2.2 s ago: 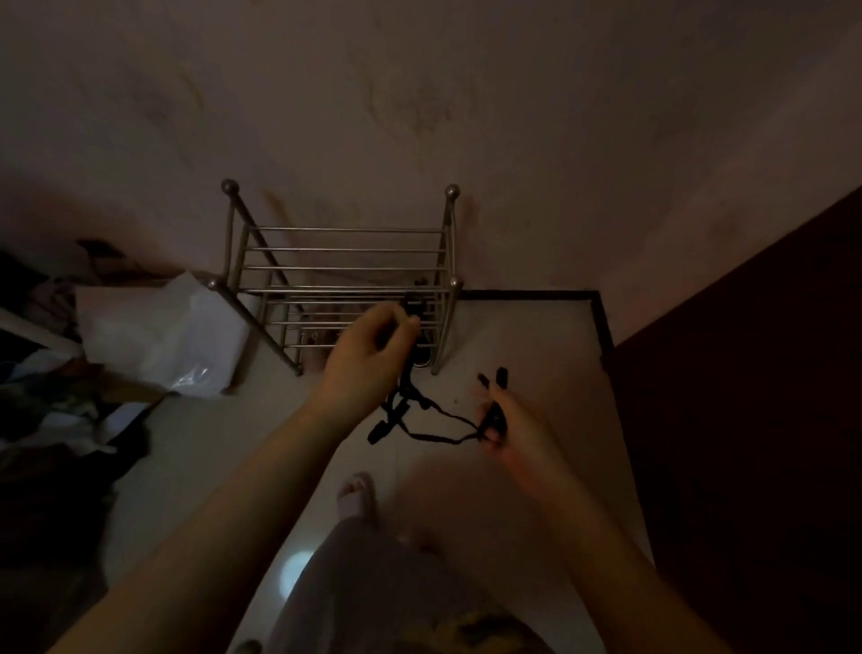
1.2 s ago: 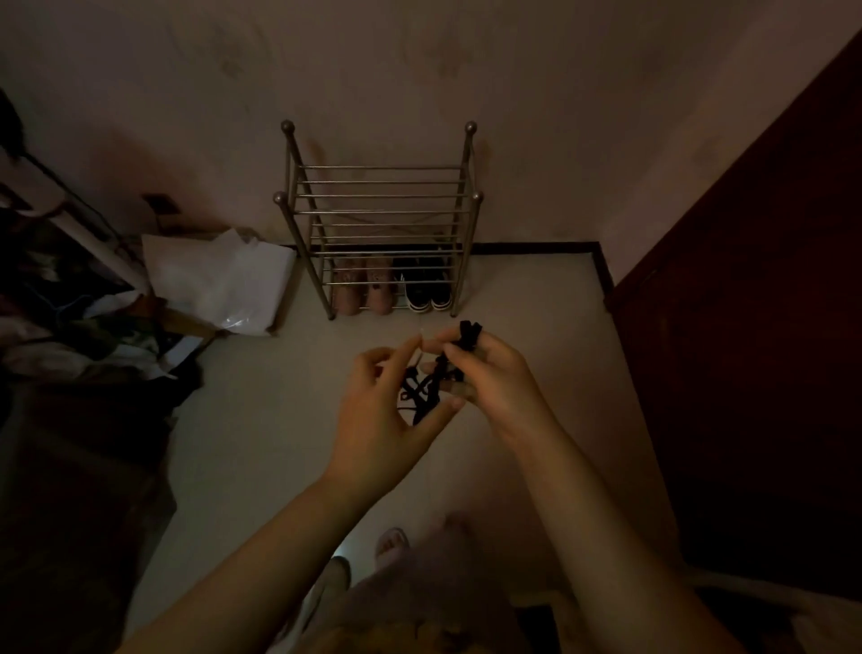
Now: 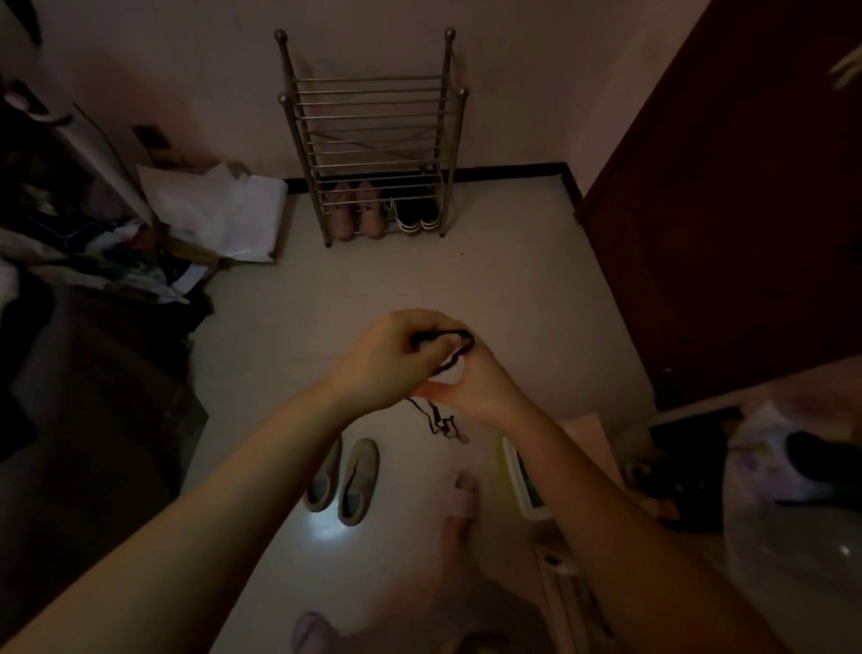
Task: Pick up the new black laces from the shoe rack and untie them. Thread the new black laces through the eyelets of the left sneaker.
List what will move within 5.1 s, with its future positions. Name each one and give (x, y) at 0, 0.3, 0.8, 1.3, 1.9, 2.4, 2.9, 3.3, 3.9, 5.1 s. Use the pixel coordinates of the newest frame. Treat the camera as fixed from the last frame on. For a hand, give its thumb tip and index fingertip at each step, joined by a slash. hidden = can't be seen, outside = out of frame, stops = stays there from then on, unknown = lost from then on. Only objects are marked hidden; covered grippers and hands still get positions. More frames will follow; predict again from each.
black shoelace: (461, 340) (395, 384) (309, 395) (265, 362) (297, 429) (329, 399) (327, 407) (336, 405) stops
black shoelace: (442, 423) (432, 438) stops
left hand: (458, 331)/(469, 337) (363, 390)/(382, 393) (299, 352)/(313, 359) (228, 314)/(236, 307) (292, 440)/(300, 430) (301, 446)/(305, 454) (329, 434)/(335, 425) (310, 434)/(310, 444) (320, 441)/(320, 433) (327, 450)/(329, 444)
right hand: (403, 378)/(421, 323) (377, 431)/(373, 418) (281, 451)/(279, 453) (302, 428)/(296, 441) (306, 417)/(300, 416) (330, 398)/(346, 403) (332, 417)/(327, 418) (361, 407)/(357, 408) (334, 438)/(333, 435) (329, 444)/(334, 440)

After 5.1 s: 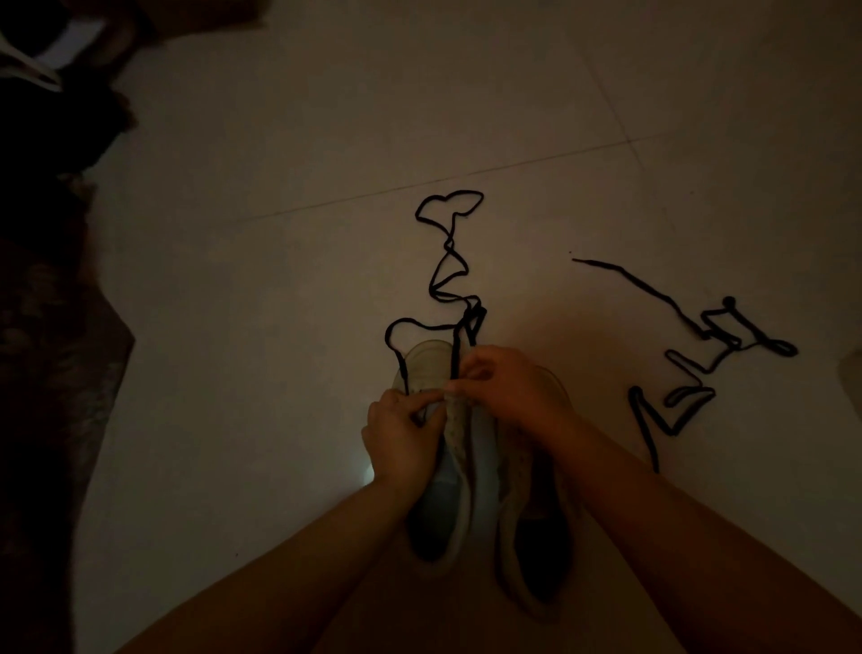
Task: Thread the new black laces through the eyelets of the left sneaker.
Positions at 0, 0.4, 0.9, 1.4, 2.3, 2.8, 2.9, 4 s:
black shoelace: (448, 290) (445, 292) (443, 300) (442, 314) (442, 306) stops
beige sneaker: (435, 458) (430, 464) (420, 469) (419, 467) (420, 462) (422, 462) stops
left hand: (443, 399)/(444, 384) (440, 395)/(442, 389) (408, 428)/(404, 442) (393, 452)/(401, 462) (389, 354)/(392, 357) (409, 375)/(406, 375) (413, 382)/(408, 383) (417, 382)/(414, 393)
right hand: (448, 383)/(456, 373) (454, 379)/(456, 376) (442, 394)/(464, 372) (438, 430)/(424, 417) (473, 398)/(458, 433) (423, 388)/(430, 396) (425, 384)/(426, 389) (419, 391)/(423, 391)

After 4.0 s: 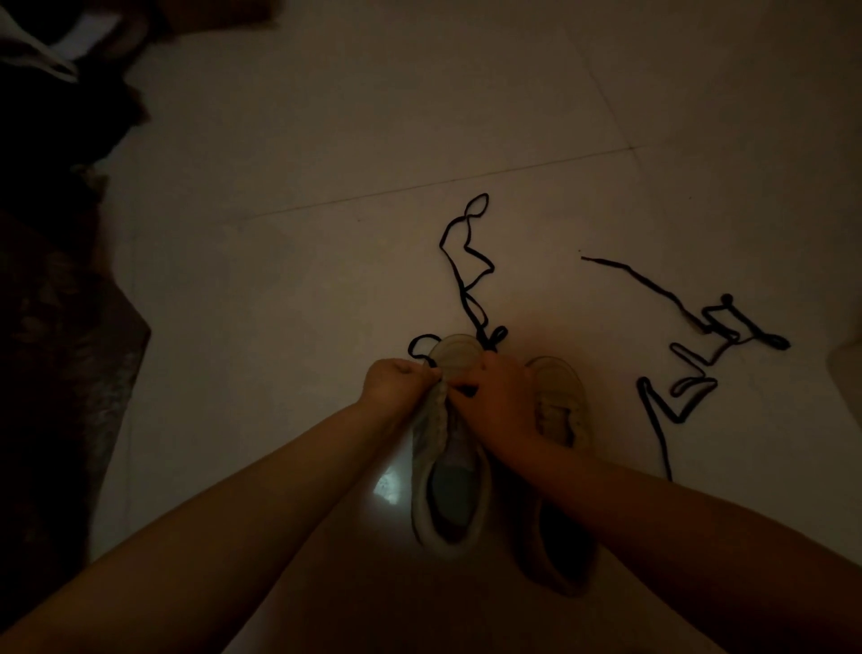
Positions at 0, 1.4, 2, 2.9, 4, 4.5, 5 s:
black shoelace: (466, 293) (461, 287) (458, 293) (461, 291) (458, 290) (453, 300) (481, 318)
beige sneaker: (451, 446) (468, 439) (475, 440) (476, 444) (476, 440) (473, 439) (469, 429)
left hand: (439, 372)/(437, 382) (462, 368)/(418, 375) (455, 374)/(451, 341) (506, 394)/(511, 380) (463, 384)/(420, 325) (477, 395)/(413, 346) (466, 387)/(435, 324)
right hand: (442, 380)/(444, 380) (445, 381)/(448, 385) (524, 408)/(516, 418) (512, 391)/(512, 383) (472, 349)/(470, 340) (486, 356)/(474, 355) (515, 381)/(489, 372)

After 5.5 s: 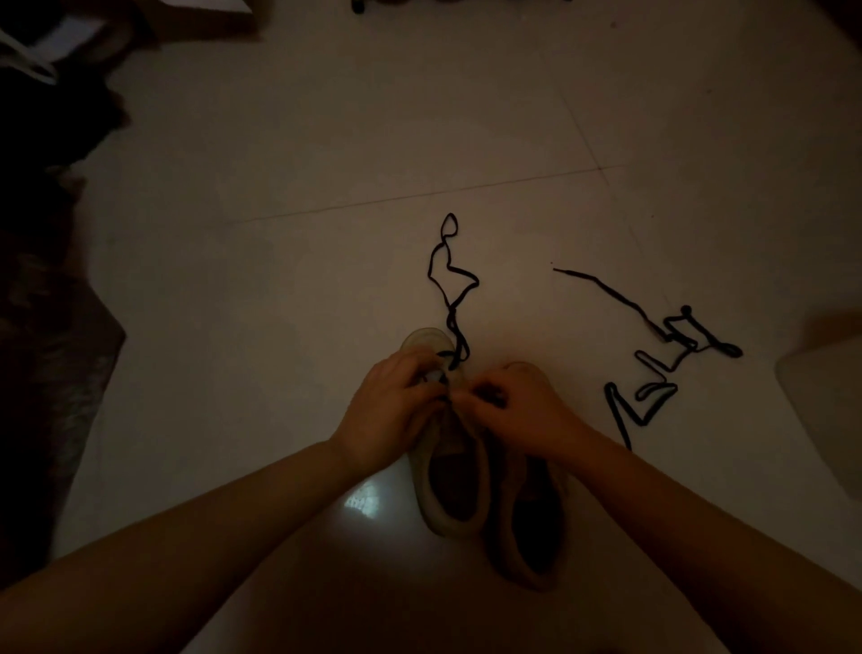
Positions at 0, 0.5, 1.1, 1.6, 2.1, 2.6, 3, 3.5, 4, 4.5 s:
black shoelace: (453, 310) (456, 317) (474, 368) (467, 359) (466, 383) (476, 391) (471, 393) (461, 376) (476, 374) (485, 397)
left hand: (444, 401)/(446, 388) (457, 414)/(430, 342) (459, 405)/(431, 337) (490, 422)/(433, 348) (456, 405)/(406, 338) (458, 408)/(462, 398) (443, 416)/(444, 405) (466, 440)/(477, 435) (476, 417)/(437, 342) (460, 386)/(435, 333)
right hand: (454, 393)/(455, 397) (452, 373)/(438, 396) (494, 387)/(499, 404) (448, 384)/(452, 395) (476, 385)/(515, 428) (498, 394)/(499, 442) (501, 412)/(510, 392) (430, 401)/(446, 423) (445, 378)/(450, 403) (425, 435)/(462, 469)

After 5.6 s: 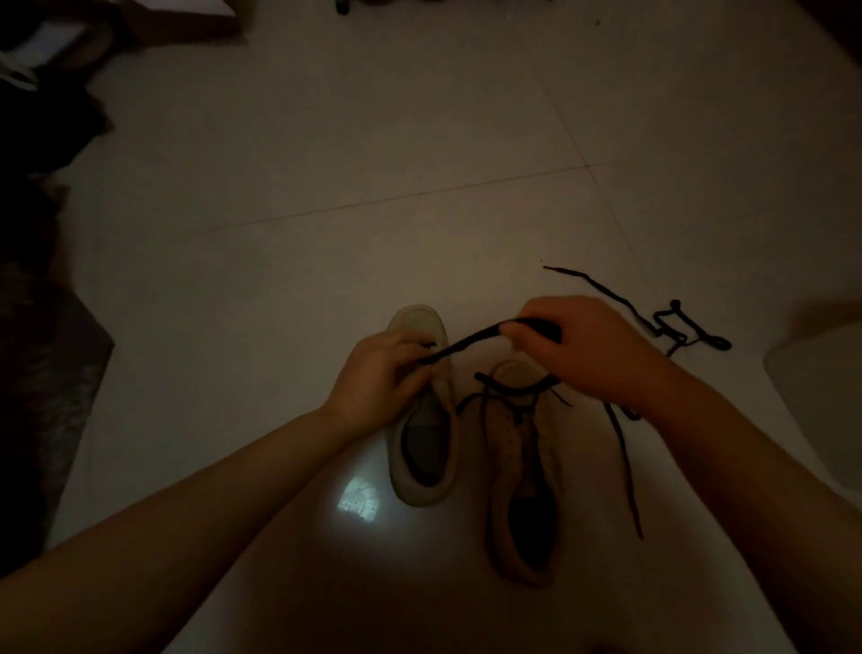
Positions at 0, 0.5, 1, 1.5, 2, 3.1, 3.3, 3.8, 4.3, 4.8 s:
black shoelace: (482, 344) (467, 341) (469, 317) (448, 329) (446, 343) (422, 311) (405, 279) (356, 301) (371, 320) (373, 336)
left hand: (439, 364)/(437, 354) (431, 359)/(431, 330) (425, 352)/(423, 344) (383, 299)/(348, 278) (427, 344)/(427, 345) (411, 349)/(412, 316) (417, 340)/(387, 262) (284, 287)/(302, 276) (345, 337)/(346, 343) (344, 364)/(361, 349)
right hand: (502, 325)/(518, 348) (481, 341)/(484, 350) (441, 331)/(440, 323) (453, 365)/(453, 353) (458, 349)/(460, 363) (430, 296)/(432, 326) (393, 277)/(401, 308) (383, 286)/(382, 310) (388, 311)/(396, 314) (383, 350)/(385, 338)

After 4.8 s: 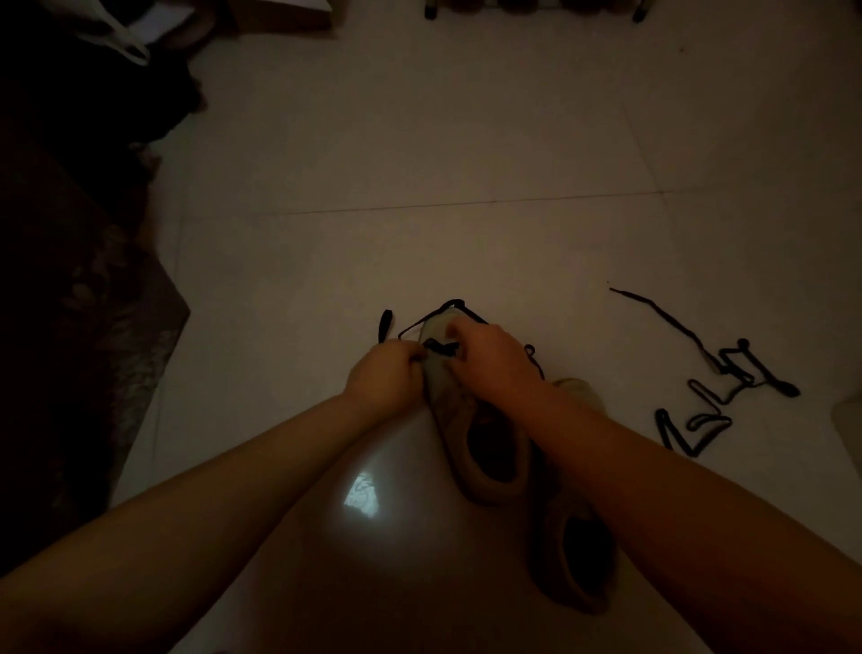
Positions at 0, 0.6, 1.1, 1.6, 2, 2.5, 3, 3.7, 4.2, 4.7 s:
black shoelace: (442, 337) (438, 341) (440, 342) (438, 344) (437, 344) (440, 346) (481, 344) (505, 352) (497, 368) (536, 376)
beige sneaker: (469, 407) (467, 405) (469, 405) (469, 405) (468, 405) (467, 407) (467, 406) (471, 407) (486, 425) (483, 423)
left hand: (412, 361)/(426, 348) (427, 348)/(427, 337) (427, 354)/(433, 344) (426, 355)/(427, 355) (435, 356)/(432, 360) (446, 353)/(423, 367) (438, 353)/(418, 363) (451, 357)/(431, 356) (485, 367)/(465, 356) (487, 368)/(461, 342)
right hand: (452, 353)/(453, 341) (445, 348)/(452, 351) (451, 363)/(448, 361) (454, 362)/(443, 361) (456, 371)/(439, 368) (451, 374)/(452, 388) (594, 305)/(586, 301) (605, 321)/(596, 337) (520, 385)/(527, 385) (618, 332)/(630, 357)

